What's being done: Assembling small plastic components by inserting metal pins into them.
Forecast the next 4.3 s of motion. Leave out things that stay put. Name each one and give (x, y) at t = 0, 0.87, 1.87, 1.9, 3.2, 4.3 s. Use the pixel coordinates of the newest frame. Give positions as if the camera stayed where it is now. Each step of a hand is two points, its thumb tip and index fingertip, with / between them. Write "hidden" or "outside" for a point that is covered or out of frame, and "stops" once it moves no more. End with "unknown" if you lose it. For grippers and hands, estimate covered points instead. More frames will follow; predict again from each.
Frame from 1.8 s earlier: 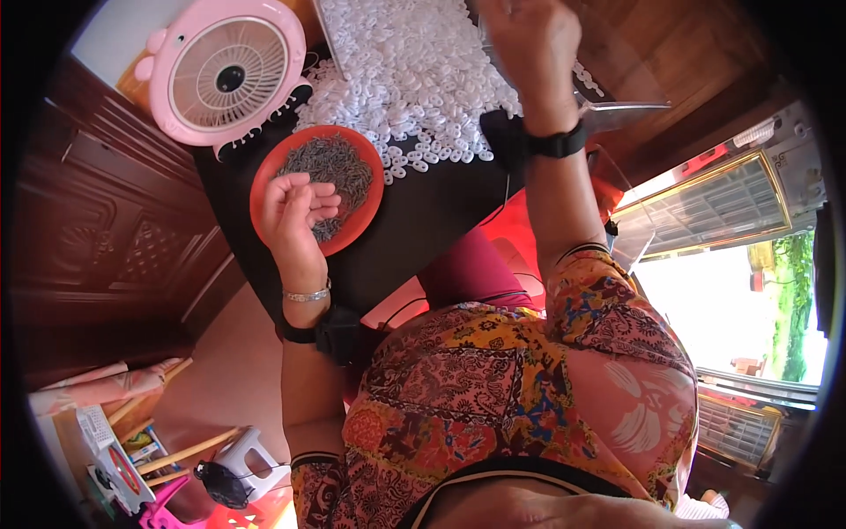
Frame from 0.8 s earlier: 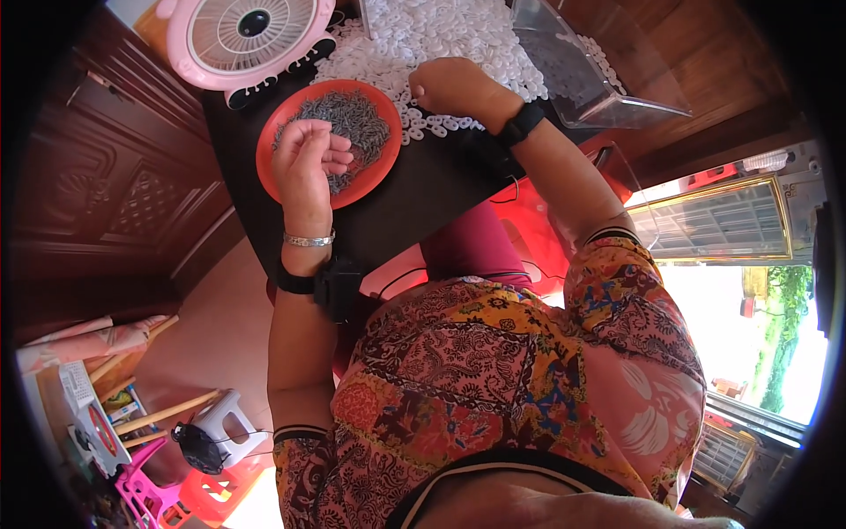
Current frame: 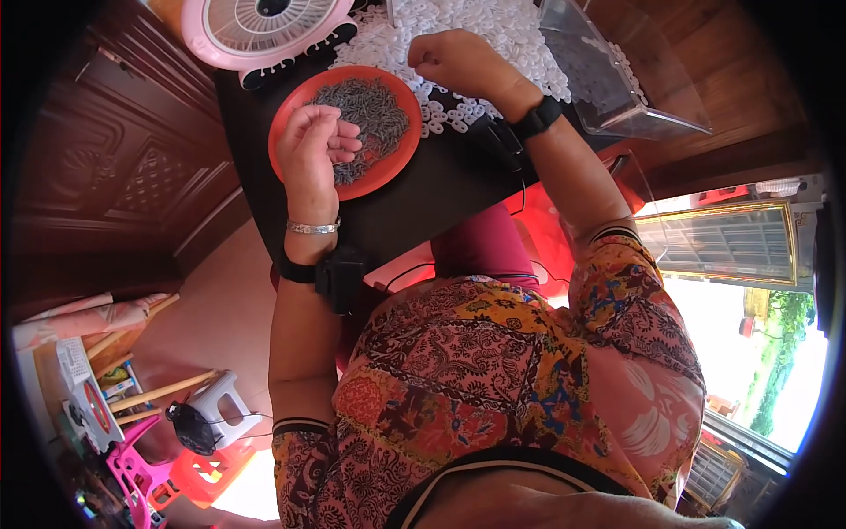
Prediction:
white plastic base piece: hidden (374, 87) (329, 110) (331, 109) (303, 120) (342, 124)
right hand: (421, 67)/(417, 62) (383, 81)/(377, 84) (342, 116)/(336, 112) (343, 115)/(338, 112) (353, 132)/(355, 124) (339, 112)/(346, 116)

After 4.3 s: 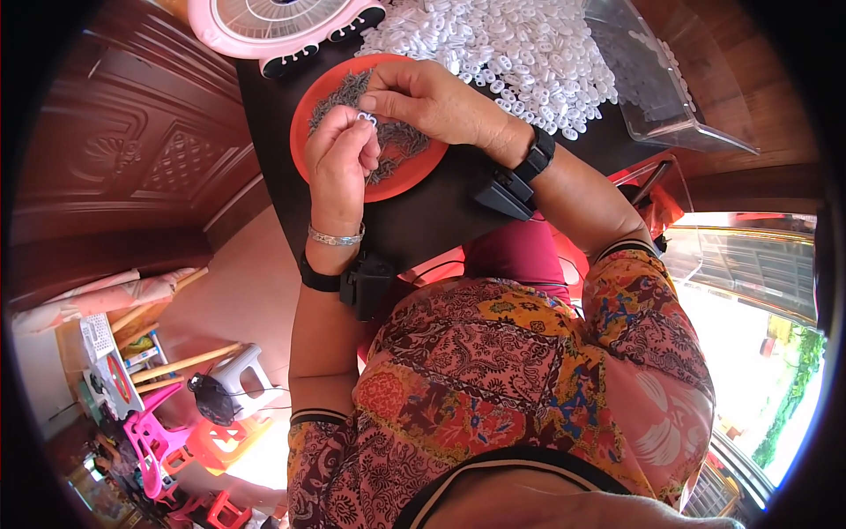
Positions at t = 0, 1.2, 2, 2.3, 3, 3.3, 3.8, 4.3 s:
white plastic base piece: (368, 119) (369, 119) hidden hidden (363, 113) (363, 112) (349, 110) (362, 117)
left hand: (365, 120)/(369, 134) (366, 121)/(371, 131) (366, 122)/(375, 135) (370, 122)/(376, 133) (360, 114)/(367, 125) (359, 114)/(367, 125) (344, 110)/(356, 117) (358, 118)/(366, 127)
right hand: (363, 106)/(373, 109) (364, 103)/(386, 110) (363, 108)/(380, 110) (363, 104)/(381, 104) (498, 61)/(501, 53) (469, 51)/(469, 51) (375, 90)/(368, 98) (382, 99)/(381, 104)

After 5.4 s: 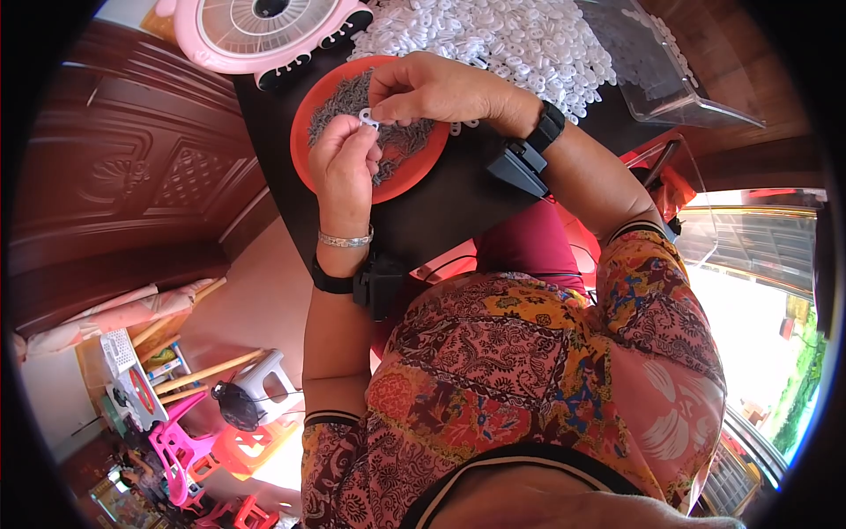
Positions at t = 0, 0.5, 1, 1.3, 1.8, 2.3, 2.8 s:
white plastic cover piece: (369, 118) (353, 111) (356, 122) (360, 121) hidden hidden hidden
left hand: (365, 126)/(370, 132) (349, 120)/(359, 122) (338, 115)/(357, 120) (340, 119)/(361, 128) (343, 122)/(365, 126) (331, 120)/(354, 123) (337, 116)/(359, 123)
right hand: (378, 114)/(381, 116) (373, 132)/(351, 106) (365, 144)/(343, 116) (361, 145)/(349, 119) (365, 139)/(358, 126) unknown

